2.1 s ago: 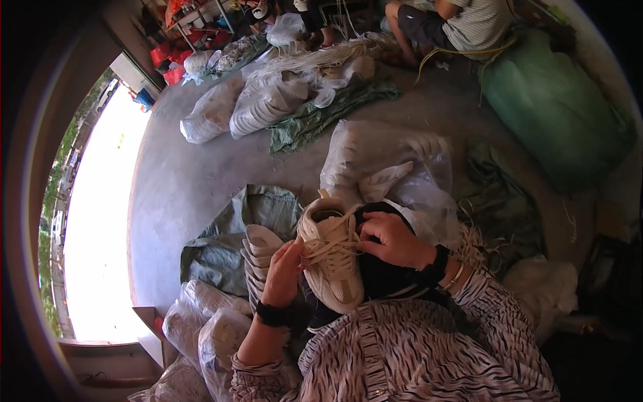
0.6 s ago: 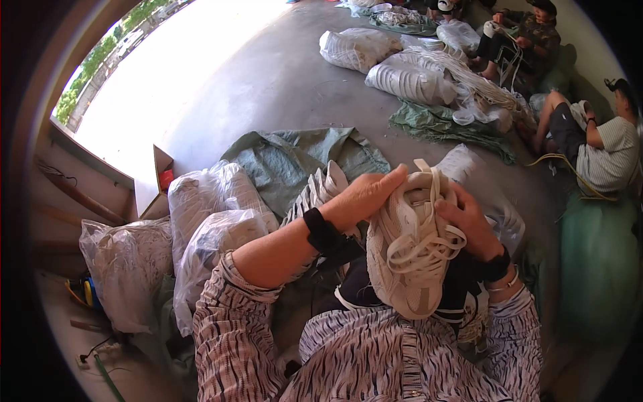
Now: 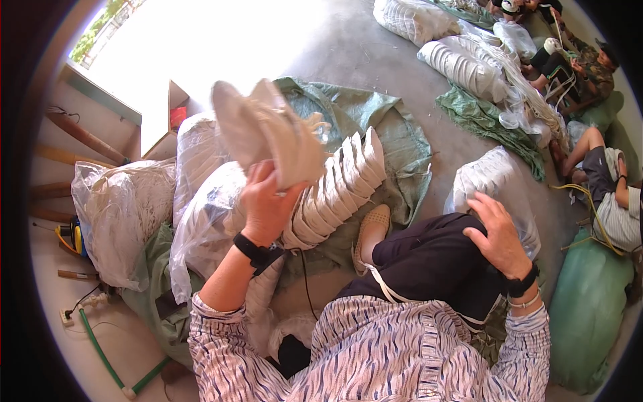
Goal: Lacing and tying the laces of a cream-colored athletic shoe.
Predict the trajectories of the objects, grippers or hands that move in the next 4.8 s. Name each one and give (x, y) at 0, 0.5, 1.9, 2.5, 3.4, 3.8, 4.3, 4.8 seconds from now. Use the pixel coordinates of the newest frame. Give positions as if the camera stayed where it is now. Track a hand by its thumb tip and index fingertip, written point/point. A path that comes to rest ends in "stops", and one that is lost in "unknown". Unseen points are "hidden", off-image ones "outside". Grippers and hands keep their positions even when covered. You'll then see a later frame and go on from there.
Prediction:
cream sneaker with tied laces: (269, 136) (318, 112) (379, 155) stops
cream sneaker with open eyelets: hidden hidden (469, 249) (457, 246) (634, 261) (631, 228) (595, 229) (539, 220)
left hand: (305, 184)/(293, 168) (336, 166)/(340, 152) (424, 247)/(432, 202) (438, 256)/(449, 210) (442, 248)/(463, 210) (482, 251)/(521, 213) (492, 236)/(503, 219) (432, 186)/(427, 174)
right hand: (470, 232)/(474, 202) (494, 275)/(501, 253) (471, 270)/(470, 271) (451, 265)/(451, 265) (630, 297)/(637, 273) (634, 286)/(637, 252) (605, 298)/(606, 263) (547, 287)/(541, 259)

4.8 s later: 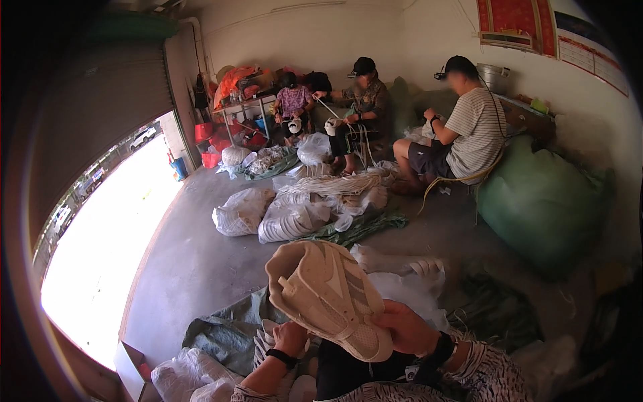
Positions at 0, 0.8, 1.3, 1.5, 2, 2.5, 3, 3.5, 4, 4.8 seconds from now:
cream sneaker with open eyelets: (327, 299) (335, 354) (339, 358) (342, 360) (344, 359) (344, 358) (347, 359) (345, 356) (348, 358) (345, 352)
left hand: (306, 328)/(299, 323) (329, 334)/(318, 312) (335, 342)/(321, 319) (340, 347)/(326, 327) (340, 348)/(332, 326) (343, 344)/(336, 321) (347, 348)/(335, 328) (343, 344)/(332, 325) (341, 360)/(325, 336) (374, 393)/(373, 386)
right hand: (368, 322)/(349, 315) (358, 365)/(353, 370) (348, 334)/(348, 318) (349, 341)/(348, 325) (359, 342)/(356, 325) (362, 339)/(362, 325) (363, 339)/(359, 327) (362, 333)/(356, 322) (372, 351)/(365, 339) (397, 373)/(395, 366)

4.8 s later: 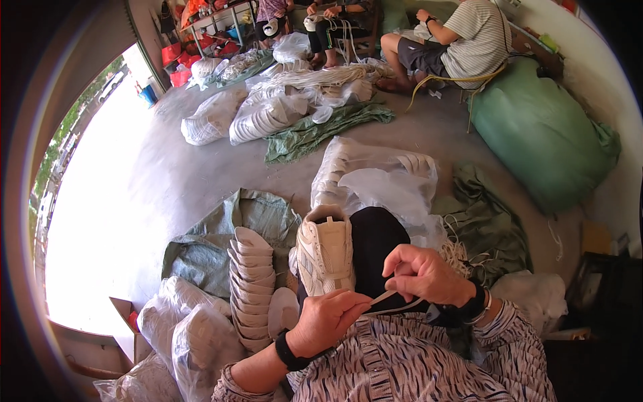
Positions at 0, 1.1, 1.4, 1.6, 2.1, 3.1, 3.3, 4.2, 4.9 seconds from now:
flat cream shoelace: (380, 298) (371, 302) (367, 294) (343, 288) (351, 255) (351, 274) (349, 271) stops
left hand: (364, 309)/(363, 300) (363, 304)/(363, 301) (351, 299)/(351, 295) (338, 289)/(341, 290) outside (331, 275)/(314, 236) (329, 273)/(313, 233) (336, 273)/(314, 238) (330, 272)/(322, 269)
right hand: (393, 282)/(391, 272) (378, 294)/(369, 296) (380, 296)/(373, 283) (359, 291)/(350, 287) (356, 257)/(357, 257) (356, 272)/(356, 269) (351, 270)/(353, 266) (351, 271)/(354, 267) (349, 275)/(354, 270)

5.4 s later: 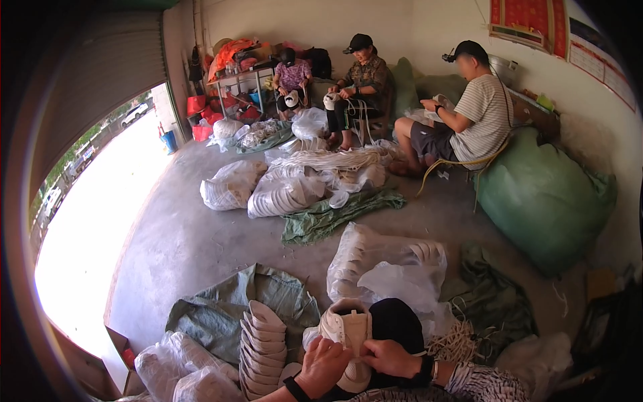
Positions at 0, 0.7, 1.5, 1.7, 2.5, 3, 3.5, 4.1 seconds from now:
flat cream shoelace: (358, 359) (356, 352) (352, 356) (357, 357) (362, 356) (379, 355) (391, 346) (384, 354)
left hand: (343, 361)/(349, 354) (340, 357)/(345, 355) (333, 364)/(341, 349) (340, 365)/(346, 355) (336, 360)/(339, 353) (354, 358)/(355, 349) (353, 361)/(359, 351) (359, 358)/(349, 356)
right hand: (361, 357)/(365, 353) (359, 357)/(361, 352) (369, 366)/(362, 355) (369, 365)/(365, 354) (374, 362)/(370, 351) (397, 361)/(397, 354) (434, 328)/(434, 326) (416, 325)/(410, 324)

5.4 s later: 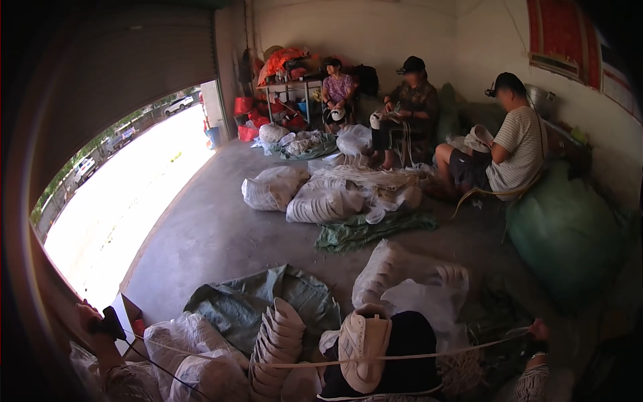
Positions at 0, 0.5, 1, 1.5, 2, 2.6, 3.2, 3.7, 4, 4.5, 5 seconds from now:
flat cream shoelace: (370, 359) (366, 359) (361, 358) (365, 358) (371, 358) (370, 352) (383, 356) (381, 361) (382, 362) stops
left hand: (90, 302)/(92, 299) (90, 309)/(84, 303) (110, 296)/(106, 291) (271, 303)/(297, 315) outside (324, 321)/(337, 328) (379, 351)/(373, 351) (378, 354)/(373, 352) (378, 355)/(375, 352) (382, 342)/(385, 327) (379, 358)/(377, 351)
right hand: (534, 316)/(533, 318) (538, 331)/(537, 333) (507, 315)/(504, 315) (400, 334)/(397, 335) (403, 334)/(400, 335) (409, 333)/(410, 332) (386, 364)/(389, 363) (385, 360)/(390, 360) (385, 357)/(391, 360) (386, 359)/(391, 360) (382, 358)/(382, 366)

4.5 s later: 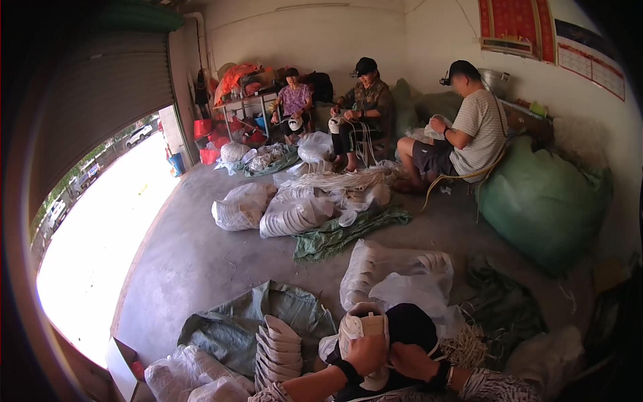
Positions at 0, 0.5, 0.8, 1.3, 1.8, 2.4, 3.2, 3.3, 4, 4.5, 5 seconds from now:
cream sneaker with open eyelets: (364, 339) (363, 339) (361, 339) (360, 338) (361, 342) (360, 355) (358, 352) (358, 354) (360, 348) (363, 346) (367, 345)
flat cream shoelace: (389, 360) (390, 363) (386, 368) (383, 365) (374, 346) (366, 359) (363, 359) (363, 362) (376, 353) (378, 345) (389, 348)
left hand: (382, 340)/(381, 324) (383, 356)/(379, 350) (383, 352)/(380, 331) (379, 354)/(372, 351) (371, 322)/(375, 325) (364, 355)/(361, 350) (362, 356)/(355, 355) (361, 355)/(354, 353) (364, 346)/(367, 336) (365, 340)/(365, 342) (347, 352)/(348, 348)
right hand: (390, 355)/(395, 355) (386, 355)/(388, 363) (384, 350)/(383, 360) (378, 355)/(379, 362) (383, 361)/(374, 347) (380, 361)/(374, 349) (381, 358)/(378, 353) (379, 355)/(378, 351) (383, 350)/(380, 342) (376, 346)/(375, 349) (480, 265)/(476, 266)

